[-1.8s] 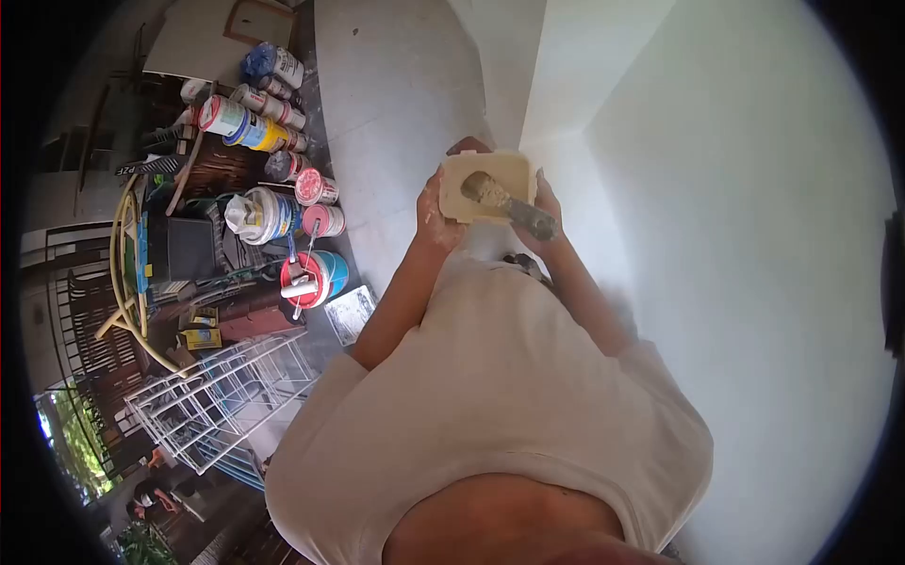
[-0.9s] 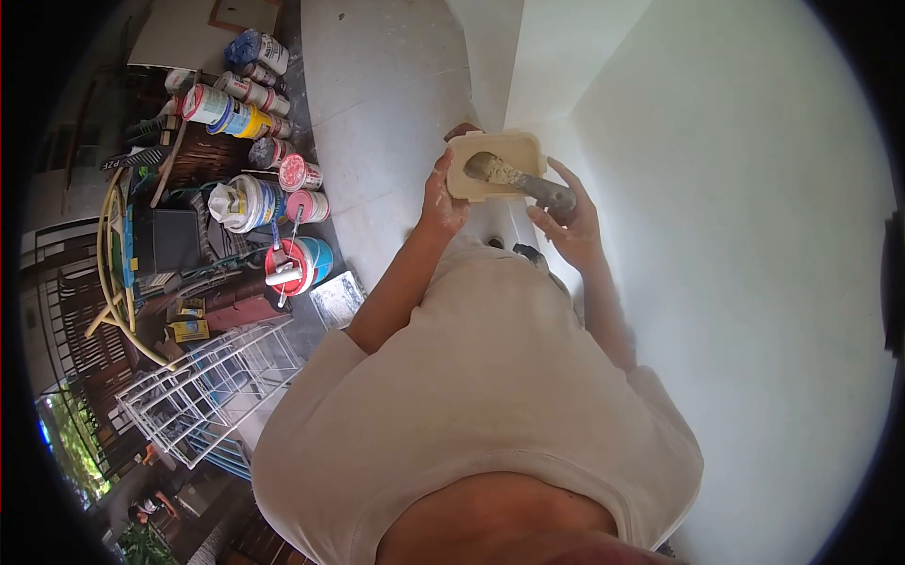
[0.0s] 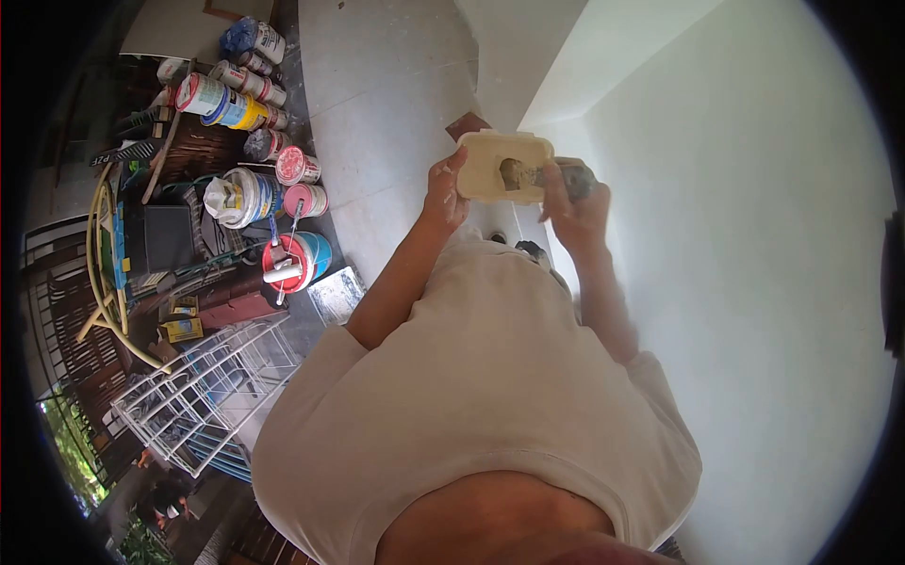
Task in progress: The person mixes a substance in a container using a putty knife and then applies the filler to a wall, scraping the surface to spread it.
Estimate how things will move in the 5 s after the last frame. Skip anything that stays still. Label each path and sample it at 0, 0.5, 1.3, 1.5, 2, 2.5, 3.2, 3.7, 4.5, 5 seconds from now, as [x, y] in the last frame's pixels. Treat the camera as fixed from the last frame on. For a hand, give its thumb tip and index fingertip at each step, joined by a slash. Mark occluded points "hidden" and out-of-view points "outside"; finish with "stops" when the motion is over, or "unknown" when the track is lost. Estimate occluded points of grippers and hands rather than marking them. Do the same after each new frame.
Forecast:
beige plastic filler container: [503, 167] [454, 157] [435, 153] [440, 150] [439, 145] [429, 150] [438, 161] [443, 161] [513, 143] [529, 138]
putty knife with grey handle: [544, 175] [473, 155] [450, 154] [455, 154] [460, 152] [462, 174] [437, 170] [446, 166] [539, 146] [565, 134]
left hand: [460, 149]/[482, 145] [404, 139]/[435, 134] [387, 133]/[419, 127] [393, 129]/[423, 125] [397, 116]/[427, 118] [396, 113]/[425, 118] [407, 121]/[436, 129] [416, 121]/[442, 132] [488, 103]/[508, 113] [491, 104]/[515, 108]
right hand: [546, 164]/[545, 171] [475, 137]/[472, 145] [452, 134]/[453, 142] [464, 134]/[461, 145] [470, 137]/[468, 148] [479, 163]/[476, 168] [452, 159]/[447, 166] [456, 150]/[460, 155] [549, 134]/[545, 143] [567, 120]/[565, 126]

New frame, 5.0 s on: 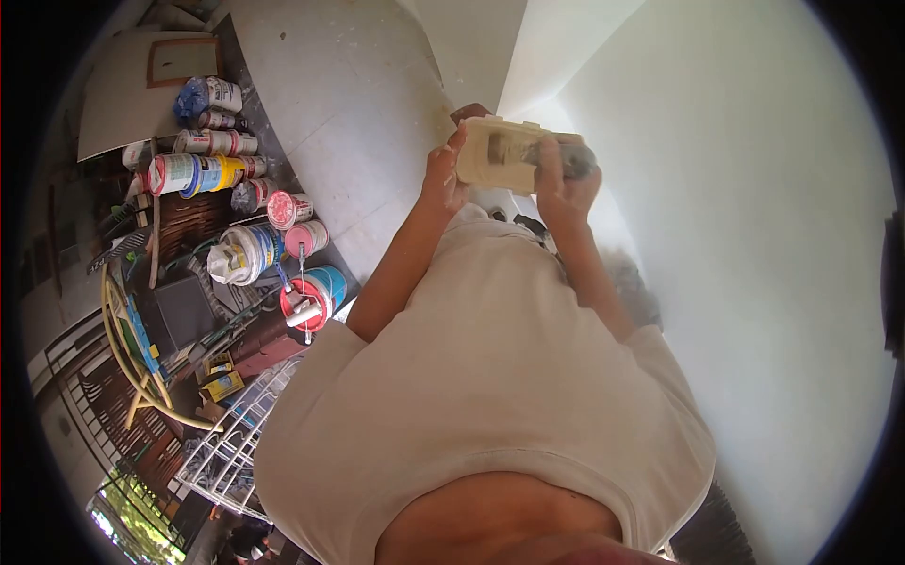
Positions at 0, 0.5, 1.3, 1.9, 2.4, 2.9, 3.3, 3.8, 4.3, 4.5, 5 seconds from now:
beige plastic filler container: [502, 154] [484, 148] [401, 122] [396, 123] [390, 124] [387, 131] [386, 130] [390, 130] [398, 143] [406, 149] [409, 152]
putty knife with grey handle: [537, 153] [508, 148] [394, 121] [378, 123] [373, 121] [366, 122] [382, 124] [384, 138] [408, 161] [404, 166] [409, 173]
left hand: [452, 131]/[479, 122] [433, 124]/[459, 120] [370, 94]/[398, 100] [363, 88]/[395, 92] [357, 92]/[388, 91] [362, 106]/[395, 106] [358, 102]/[388, 102] [359, 98]/[389, 102] [369, 107]/[394, 114] [378, 112]/[400, 118] [382, 116]/[407, 119]
right hand: [536, 138]/[535, 141] [509, 131]/[510, 133] [400, 109]/[405, 114] [384, 110]/[386, 116] [378, 109]/[382, 113] [354, 112]/[369, 116] [384, 111]/[388, 121] [396, 131]/[399, 134] [408, 147]/[412, 152] [410, 156]/[411, 159] [415, 163]/[418, 171]

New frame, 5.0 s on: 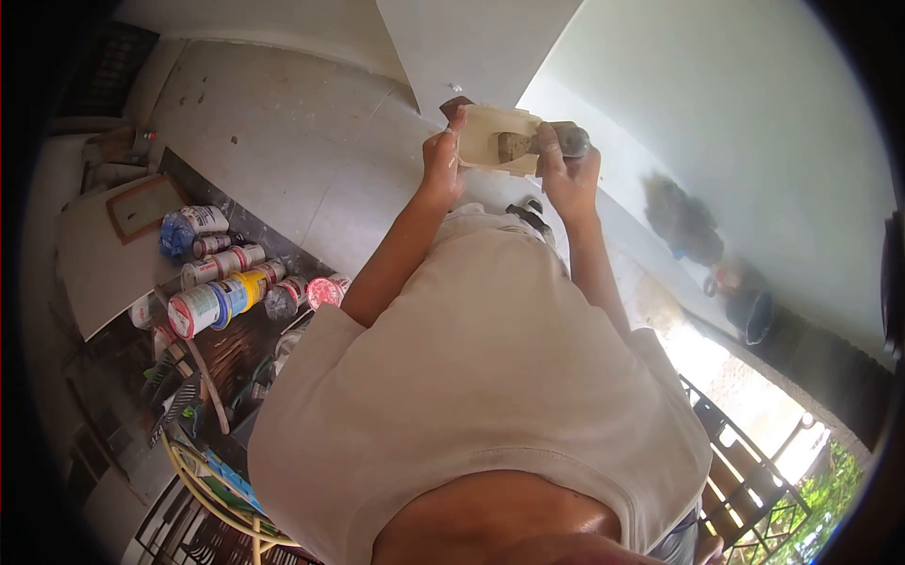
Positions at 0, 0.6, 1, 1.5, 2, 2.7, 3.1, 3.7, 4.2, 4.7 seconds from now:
beige plastic filler container: [498, 140] [510, 137] [509, 138] [494, 131] [487, 126] [489, 136] [493, 156] [504, 167] stops
putty knife with grey handle: [540, 144] [581, 158] [583, 147] [525, 194] [559, 143] [587, 143] [549, 136] [512, 126] [536, 124] [528, 132]
left hand: [458, 114]/[475, 112] [468, 108]/[484, 110] [465, 110]/[482, 113] [449, 104]/[470, 106] [436, 106]/[454, 104] [444, 111]/[464, 113] [463, 118]/[481, 124] [478, 123]/[490, 135] [471, 117]/[485, 125] [476, 118]/[494, 124]
right hand: [548, 130]/[543, 142] [601, 147]/[585, 150] [625, 146]/[599, 143] [527, 224]/[517, 190] [582, 148]/[579, 138] [610, 126]/[602, 137] [542, 96]/[549, 119] [509, 86]/[505, 103] [561, 85]/[548, 103] [538, 105]/[535, 120]

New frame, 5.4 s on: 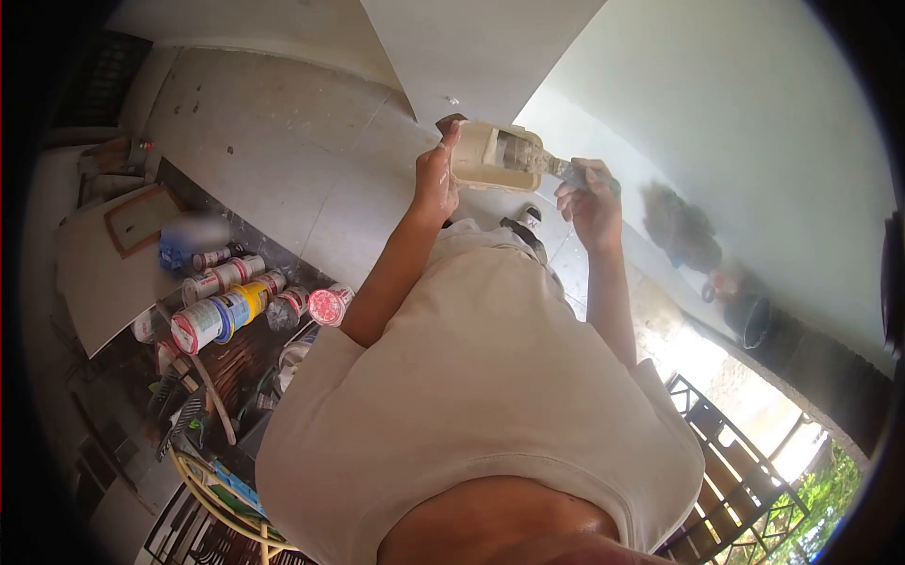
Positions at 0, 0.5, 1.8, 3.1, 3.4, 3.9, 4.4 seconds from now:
beige plastic filler container: [496, 157] [493, 140] [495, 131] [535, 119] [539, 124] [540, 138] [525, 143]
putty knife with grey handle: [553, 167] [556, 170] [567, 153] [632, 96] [692, 20] outside outside
left hand: [452, 128]/[469, 126] [445, 118]/[465, 118] [438, 116]/[454, 104] [472, 112]/[486, 93] [477, 113]/[494, 98] [483, 128]/[497, 114] [469, 141]/[474, 125]
right hand: [593, 171]/[575, 162] [573, 194]/[571, 180] [597, 172]/[559, 174] [662, 107]/[657, 77] [713, 58]/[721, 20] [757, 10]/[755, 4] [752, 13]/[750, 10]

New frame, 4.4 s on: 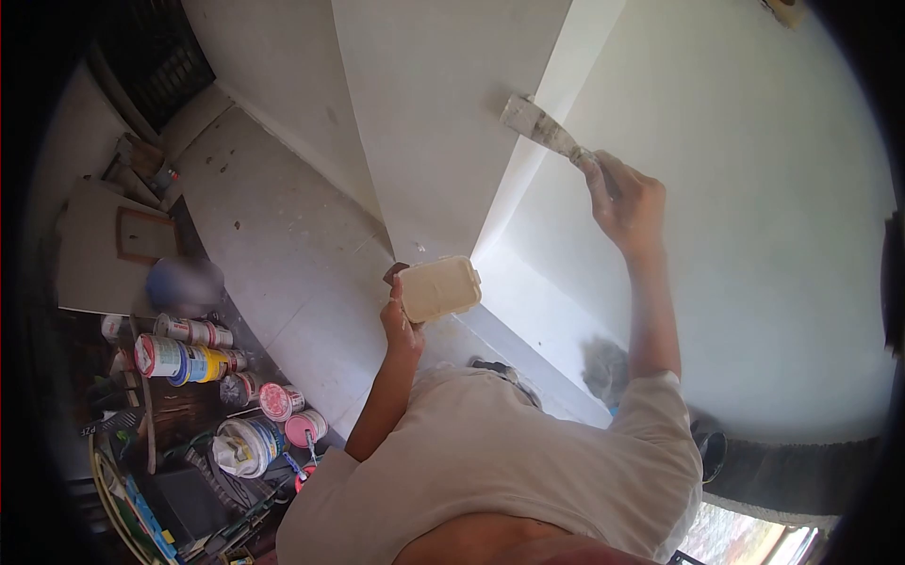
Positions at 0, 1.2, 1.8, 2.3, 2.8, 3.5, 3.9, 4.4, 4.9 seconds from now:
beige plastic filler container: [438, 288] [421, 279] [411, 278] [407, 273] [403, 272] [415, 276] [408, 275] [405, 278] [396, 278]
putty knife with grey handle: [564, 145] [555, 171] [570, 165] [574, 170] [590, 173] [541, 170] [567, 190] [570, 150] [548, 141]
left hand: [396, 280]/[405, 269] [385, 258]/[400, 252] [375, 255]/[391, 250] [371, 251]/[390, 249] [365, 250]/[386, 246] [379, 253]/[395, 250] [371, 253]/[389, 246] [369, 256]/[389, 255] [357, 258]/[378, 255]
right hand: [591, 160]/[597, 157] [571, 192]/[583, 192] [585, 185]/[597, 186] [592, 188]/[604, 188] [607, 185]/[618, 183] [553, 192]/[566, 197] [575, 210]/[587, 217] [587, 168]/[600, 173] [564, 158]/[579, 175]

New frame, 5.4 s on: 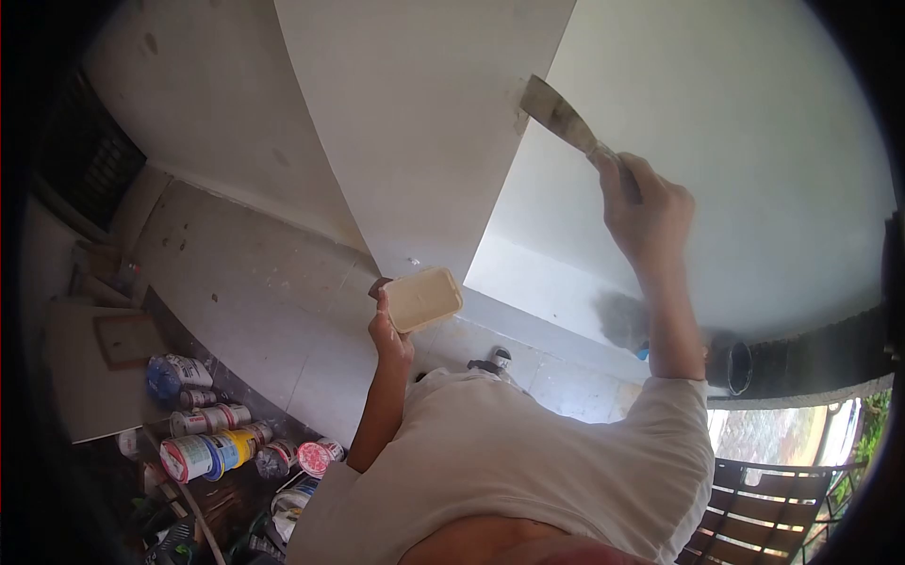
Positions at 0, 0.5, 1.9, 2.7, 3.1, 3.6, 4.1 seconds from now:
putty knife with grey handle: [585, 141] [609, 124] [615, 114] [554, 160] [620, 50] [578, 87] [580, 152]
right hand: [605, 157]/[615, 166] [629, 141]/[639, 145] [635, 128]/[646, 134] [576, 179]/[598, 181] [647, 57]/[668, 61] [605, 85]/[633, 90] [609, 163]/[629, 156]

